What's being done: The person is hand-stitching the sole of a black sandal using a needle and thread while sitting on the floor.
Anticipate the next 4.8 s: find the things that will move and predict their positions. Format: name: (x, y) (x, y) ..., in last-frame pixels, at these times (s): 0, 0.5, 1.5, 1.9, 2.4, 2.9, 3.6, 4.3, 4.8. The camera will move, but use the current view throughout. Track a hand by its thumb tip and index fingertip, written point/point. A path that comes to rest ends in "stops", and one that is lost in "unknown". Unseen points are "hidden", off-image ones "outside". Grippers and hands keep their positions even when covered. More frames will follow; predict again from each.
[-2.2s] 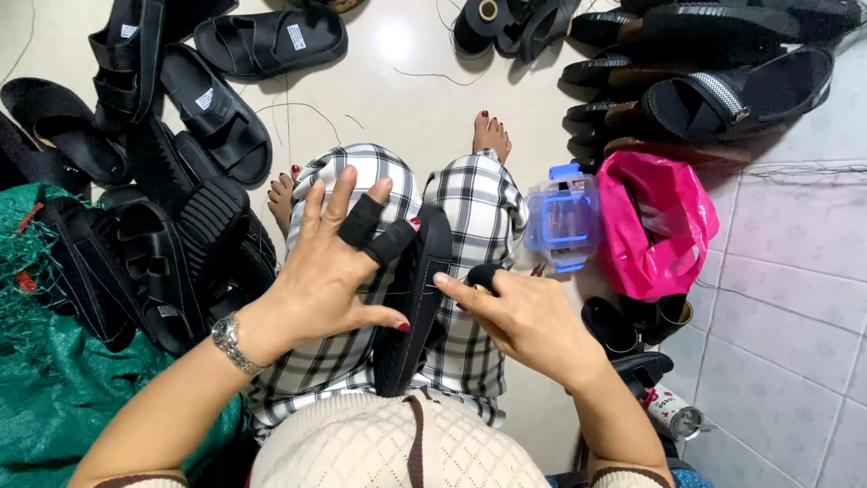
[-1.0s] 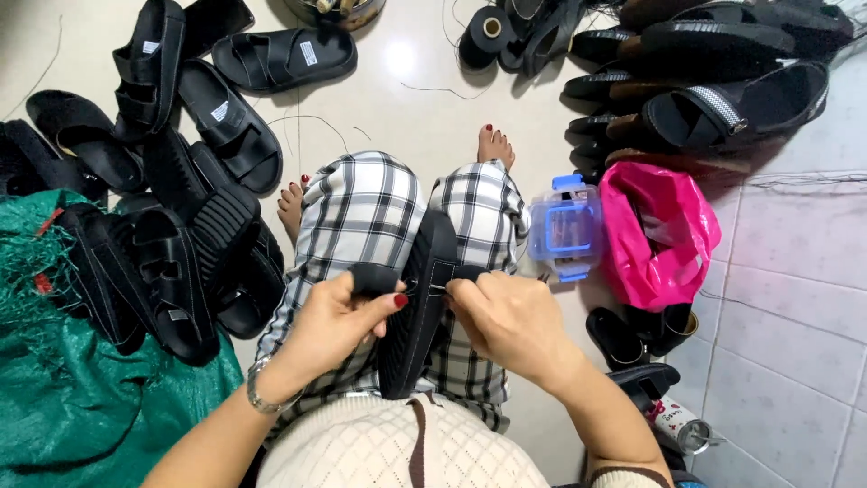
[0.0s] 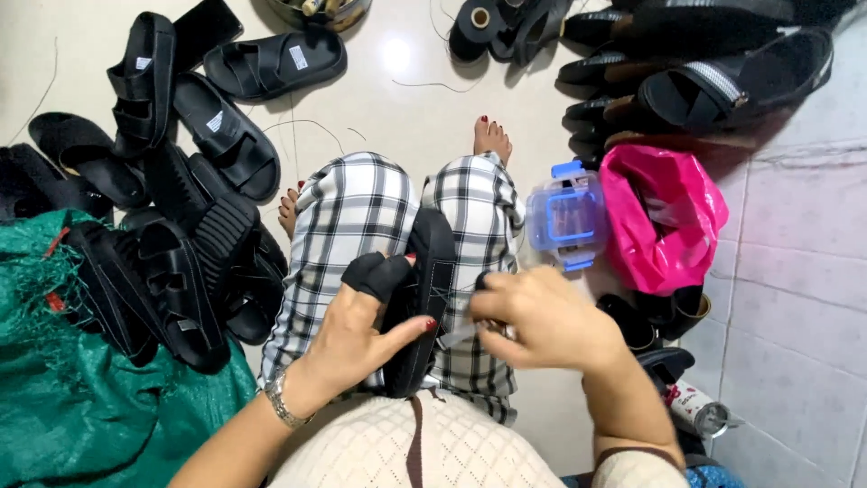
wooden-handled stitching awl: (490, 327) (627, 289) (521, 269) (545, 237) (486, 294) (483, 297) (447, 286) (532, 338) (514, 316)
left hand: (426, 324)/(410, 262) (233, 276)/(222, 258) (412, 297)/(363, 315) (321, 351)/(349, 322) (411, 334)/(415, 239) (422, 335)/(422, 243) (376, 333)/(396, 316) (428, 331)/(407, 285) (421, 316)/(409, 267)
right hand: (486, 330)/(481, 325) (614, 261)/(616, 233) (486, 264)/(479, 276) (517, 236)/(541, 192) (482, 311)/(451, 284) (488, 319)/(449, 279) (454, 294)/(455, 288) (512, 346)/(493, 295) (489, 320)/(475, 318)

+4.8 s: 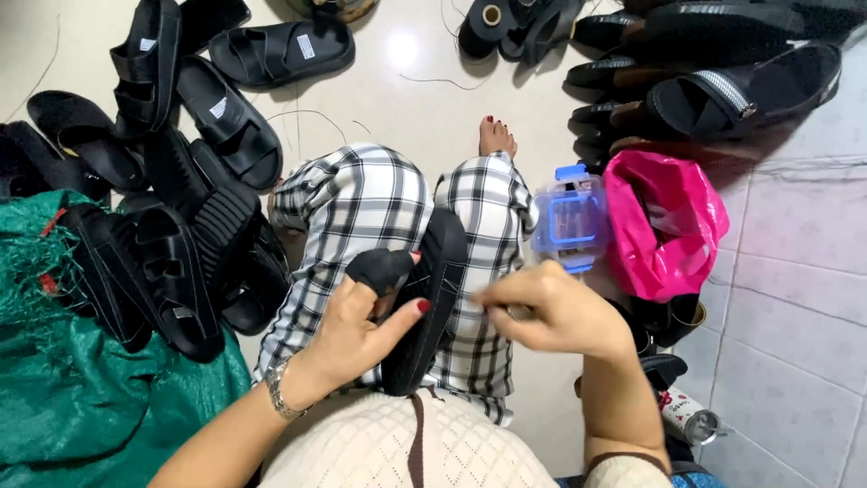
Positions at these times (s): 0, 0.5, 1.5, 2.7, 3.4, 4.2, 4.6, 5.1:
wooden-handled stitching awl: (518, 312) (609, 273) (524, 251) (483, 276) (451, 267) (533, 310) (522, 301) (555, 265)
left hand: (424, 310)/(414, 260) (242, 243)/(221, 204) (370, 339)/(333, 355) (424, 308)/(425, 225) (391, 298)/(388, 280) (427, 304)/(408, 243) (425, 298)/(414, 239) (357, 285)/(344, 283)
right hand: (493, 315)/(478, 313) (589, 250)/(592, 222) (490, 249)/(494, 251) (485, 300)/(452, 252) (453, 267)/(461, 263) (550, 317)/(511, 278) (481, 327)/(480, 329) (521, 249)/(521, 235)

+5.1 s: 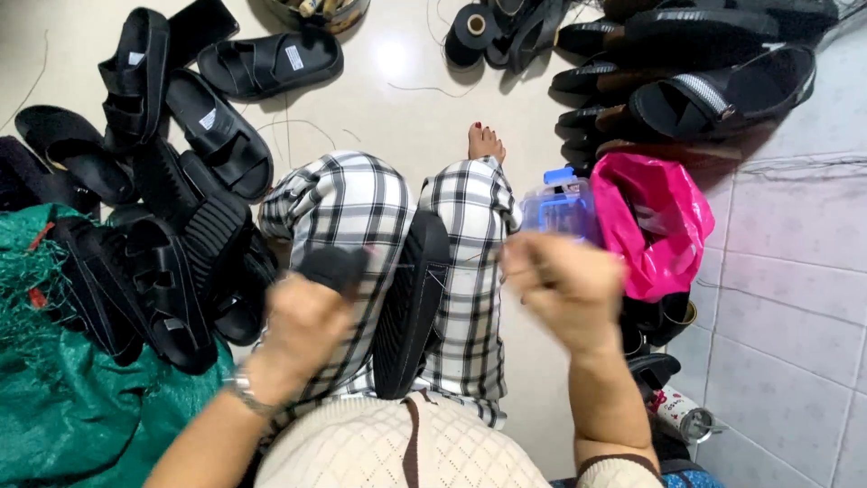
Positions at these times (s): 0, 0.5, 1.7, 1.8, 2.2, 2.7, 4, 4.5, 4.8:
wooden-handled stitching awl: (545, 274) (514, 299) (475, 279) (474, 280) (474, 269) hidden (514, 276) (503, 275) (533, 264)
left hand: (351, 297)/(338, 295) (381, 343)/(358, 345) (388, 307)/(377, 210) (398, 320)/(403, 227) (409, 317)/(409, 238) (411, 308)/(401, 237) (401, 316)/(392, 251) (410, 305)/(405, 257) (409, 304)/(407, 262)
right hand: (511, 259)/(510, 245) (473, 306)/(472, 302) (476, 287)/(445, 260) (480, 283)/(446, 258) (487, 286)/(444, 250) (451, 265)/(435, 246) (471, 283)/(468, 269) (453, 284)/(457, 277) (492, 282)/(486, 271)

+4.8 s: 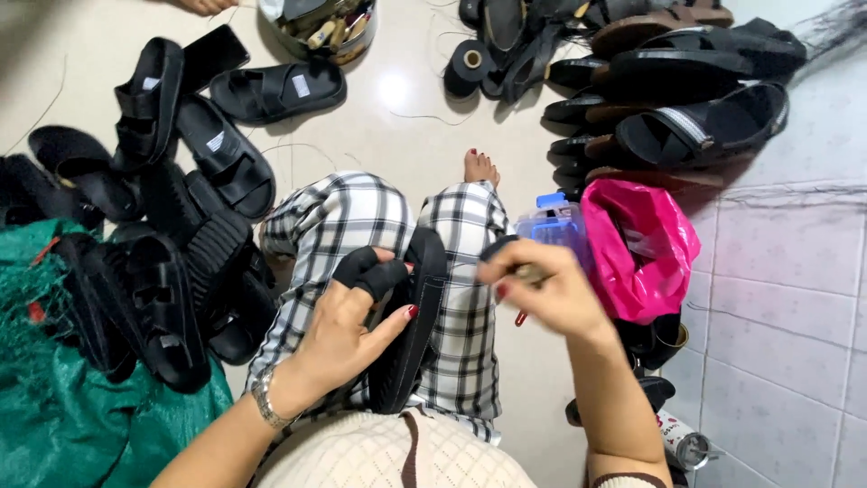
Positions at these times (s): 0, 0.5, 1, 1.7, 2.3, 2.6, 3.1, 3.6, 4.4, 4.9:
wooden-handled stitching awl: (528, 272) (507, 276) (470, 291) (500, 296) (490, 237) (492, 240) (487, 242) (485, 243) (514, 303) (499, 243)
left hand: (409, 309)/(409, 268) (409, 309)/(409, 268) (405, 301)/(405, 277) (386, 309)/(349, 321) (414, 317)/(422, 288) (394, 309)/(358, 335) (399, 321)/(366, 350) (391, 343)/(366, 368) (382, 315)/(345, 333) (390, 360)/(359, 389)
right hand: (490, 289)/(484, 279) (475, 295)/(480, 300) (490, 297)/(461, 276) (463, 300)/(463, 280) (454, 225)/(454, 240) (458, 231)/(461, 239) (449, 235)/(455, 243) (450, 233)/(456, 241) (536, 255)/(529, 267) (492, 200)/(495, 214)

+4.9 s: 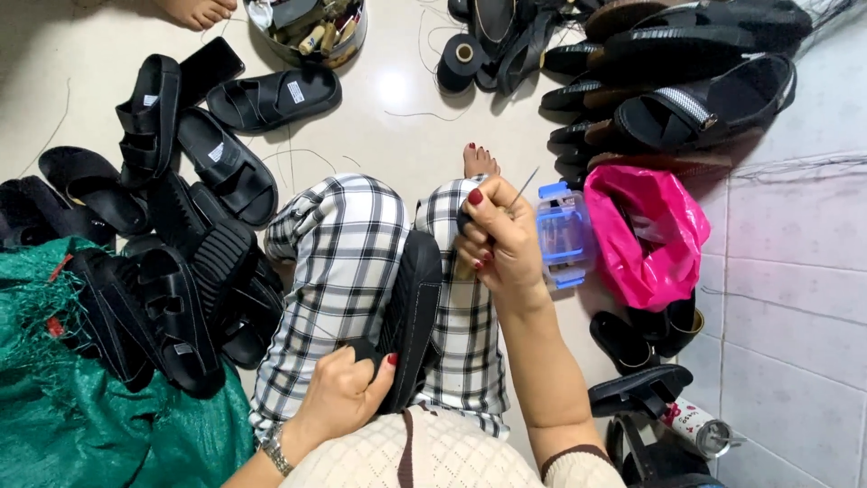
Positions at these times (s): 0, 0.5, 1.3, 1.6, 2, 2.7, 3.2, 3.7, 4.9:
wooden-handled stitching awl: (485, 241) (502, 276) (457, 292) (434, 281) (429, 281) (503, 321) (511, 324) (557, 297) (465, 309)
left hand: (388, 363)/(359, 395) (182, 274)/(137, 272) (402, 335)/(391, 262) (396, 326)/(395, 241) (376, 334)/(372, 316) (418, 323)/(387, 277) (407, 320)/(386, 263) (331, 283)/(320, 273) (384, 337)/(354, 372)
right hand: (475, 197)/(479, 212) (504, 285)/(477, 250) (462, 311)/(430, 278) (439, 293)/(425, 270) (438, 288)/(439, 281) (508, 334)/(470, 302) (466, 349)/(475, 351) (545, 257)/(526, 241) (436, 310)/(437, 314)

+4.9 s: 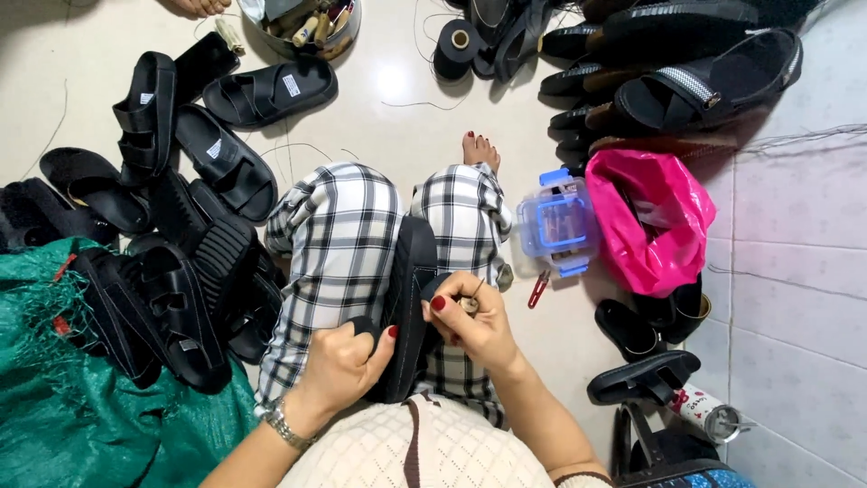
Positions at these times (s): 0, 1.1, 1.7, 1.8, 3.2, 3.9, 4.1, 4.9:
black sandal with white stitching: (406, 309) (406, 309) (404, 301) (404, 296) (349, 288) stops
wooden-handled stitching awl: (469, 304) (492, 329) (492, 329) (492, 329) hidden hidden hidden hidden
red thread snips: (538, 289) (541, 287) (524, 315) (539, 307) (398, 274) (396, 276) (393, 275) (420, 260)
left hand: (388, 331)/(359, 366) (287, 278)/(287, 253) (410, 291)/(395, 245) (424, 293)/(412, 253) (455, 334)/(460, 328) (457, 345)/(453, 345) (461, 361)/(447, 358) (464, 350)/(462, 349)
right hand: (439, 305)/(440, 308) (521, 294)/(527, 297) (517, 323)/(513, 326) (527, 312)/(525, 316) (423, 281)/(417, 261) (425, 278)/(417, 263) (426, 273)/(412, 259) (442, 272)/(436, 245)

